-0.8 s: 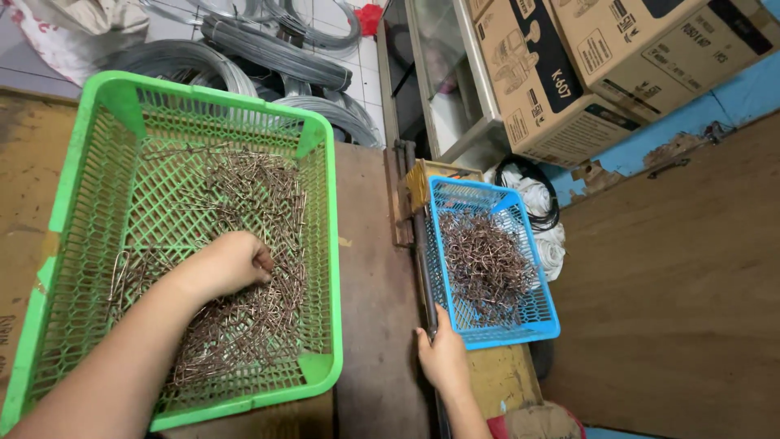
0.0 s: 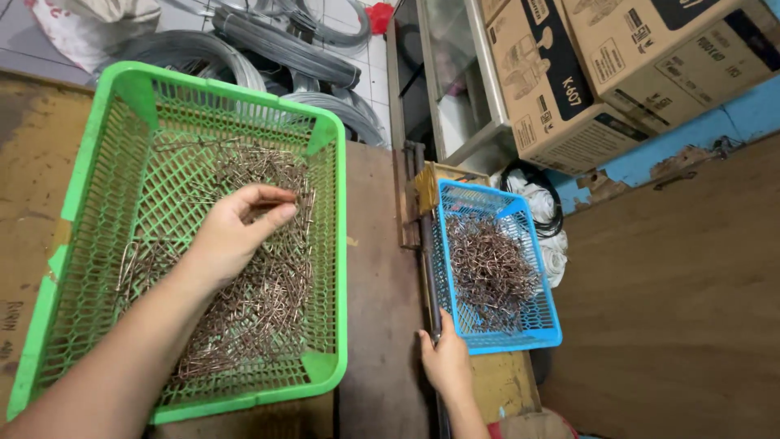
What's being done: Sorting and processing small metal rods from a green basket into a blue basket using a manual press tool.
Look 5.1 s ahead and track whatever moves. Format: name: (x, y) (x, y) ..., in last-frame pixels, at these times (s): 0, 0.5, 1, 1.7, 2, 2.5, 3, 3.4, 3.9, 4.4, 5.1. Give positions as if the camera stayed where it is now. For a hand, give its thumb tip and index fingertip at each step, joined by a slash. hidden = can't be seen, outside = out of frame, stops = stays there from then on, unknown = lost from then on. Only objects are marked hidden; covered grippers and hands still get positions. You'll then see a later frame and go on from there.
bent copper-colored metal rod: (278, 205) (281, 185) (283, 198) (285, 217) (303, 250) (381, 219) (383, 206) (392, 207) (412, 206) (414, 207) (425, 205)
long metal press lever: (433, 305) (433, 307) (433, 307) (434, 307) (433, 309) (438, 313) (463, 301) (462, 300) (452, 295) (443, 296) (435, 302)
left hand: (292, 213)/(294, 198) (284, 221)/(286, 187) (289, 216)/(286, 190) (280, 227)/(290, 211) (290, 240)/(294, 233) (358, 227)/(356, 226) (367, 210)/(362, 208) (375, 207)/(362, 209) (398, 207)/(394, 202) (396, 213)/(396, 200) (487, 294)/(482, 264)
right hand: (423, 333)/(439, 310) (424, 332)/(439, 312) (423, 333)/(438, 311) (424, 333)/(437, 312) (422, 334)/(441, 294) (428, 345)/(445, 294) (455, 337)/(465, 283) (456, 339)/(463, 286) (445, 336)/(454, 288) (435, 339)/(445, 295) (423, 337)/(440, 310)

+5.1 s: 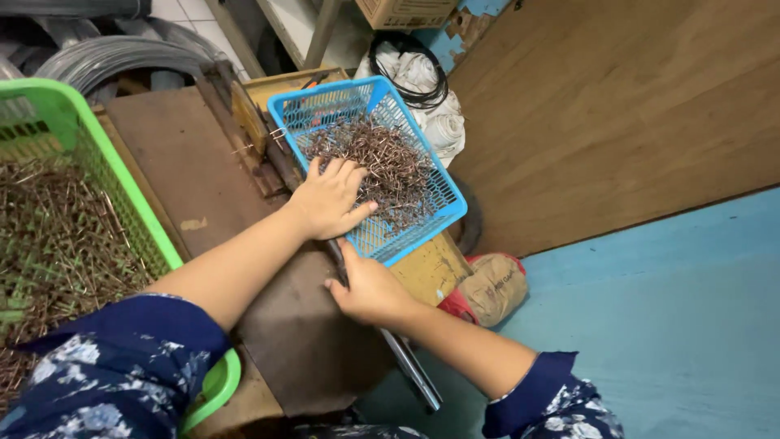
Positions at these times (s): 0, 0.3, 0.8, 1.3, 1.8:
left hand: (377, 207)/(363, 176) (377, 214)/(364, 181) (380, 222)/(361, 195) (377, 217)/(363, 190) (251, 162)/(212, 132)

